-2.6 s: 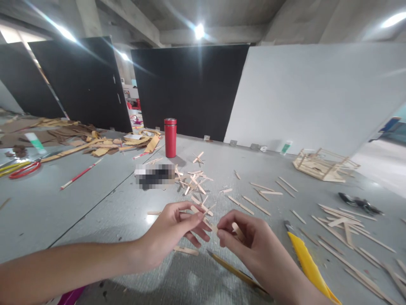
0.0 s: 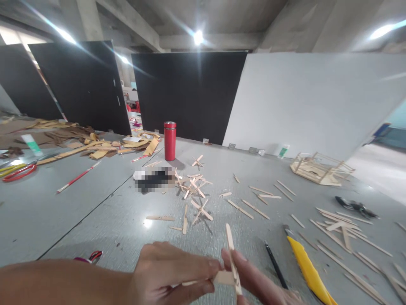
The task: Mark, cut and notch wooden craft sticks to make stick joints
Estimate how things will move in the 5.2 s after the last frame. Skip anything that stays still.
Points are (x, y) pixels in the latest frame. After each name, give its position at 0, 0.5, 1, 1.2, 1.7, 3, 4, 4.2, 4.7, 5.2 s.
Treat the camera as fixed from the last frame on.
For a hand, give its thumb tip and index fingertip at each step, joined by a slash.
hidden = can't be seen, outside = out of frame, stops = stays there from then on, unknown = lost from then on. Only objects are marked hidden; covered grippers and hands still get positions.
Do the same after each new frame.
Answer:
wooden craft stick cross joint: (232, 276) (225, 270) (222, 257) (218, 250) (210, 247) (208, 238) (210, 238) (210, 240) stops
left hand: (211, 281)/(228, 274) (210, 280)/(231, 267) (216, 261)/(230, 252) (218, 250)/(227, 252) (216, 244)/(220, 263) (215, 235)/(207, 235) (216, 240)/(203, 238) (213, 240)/(205, 237) (211, 235)/(205, 234) (217, 250)/(207, 241)

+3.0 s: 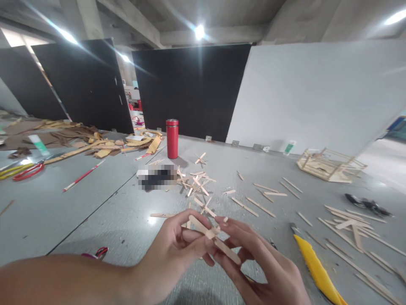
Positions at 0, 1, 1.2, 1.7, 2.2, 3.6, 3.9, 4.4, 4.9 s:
wooden craft stick cross joint: (213, 236) (215, 237) (214, 239) (212, 237) (211, 240) (222, 238) (221, 241) (223, 249) (220, 241)
left hand: (220, 233)/(212, 234) (221, 239)/(207, 237) (218, 239)/(209, 236) (216, 234)/(210, 233) (222, 249)/(212, 240) (203, 222)/(221, 231) (217, 234)/(231, 255) (226, 261)/(226, 261) (224, 255)/(221, 245)
right hand: (227, 249)/(220, 229) (232, 245)/(228, 250) (227, 246)/(228, 250) (222, 249)/(221, 251) (223, 248)/(222, 253) (228, 235)/(236, 244) (225, 238)/(233, 244) (223, 250)/(225, 265) (224, 242)/(225, 254)

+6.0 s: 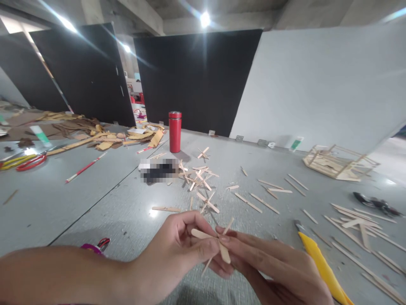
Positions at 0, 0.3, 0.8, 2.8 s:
wooden craft stick cross joint: (218, 241) (221, 241) (217, 234) (233, 256)
left hand: (228, 239)/(215, 240) (236, 251)/(212, 240) (225, 244)/(213, 232) (228, 256)/(224, 265)
right hand: (239, 255)/(224, 242) (239, 242)/(231, 245) (219, 247)/(227, 238) (242, 268)/(235, 268)

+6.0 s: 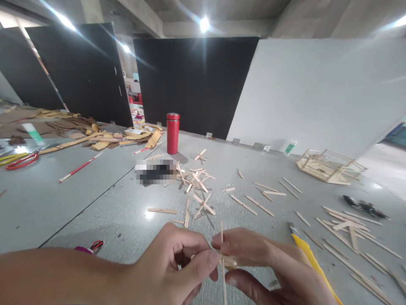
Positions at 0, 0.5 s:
right hand: (228, 271)/(219, 254) (223, 272)/(209, 261)

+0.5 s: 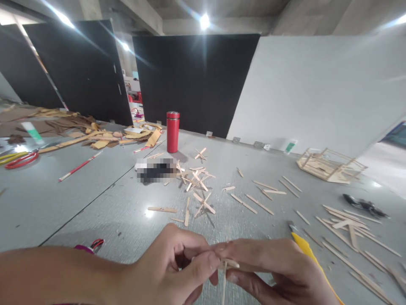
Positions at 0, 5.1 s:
wooden craft stick cross joint: (225, 263) (225, 246)
left hand: (222, 250)/(210, 282) (216, 254)/(217, 243)

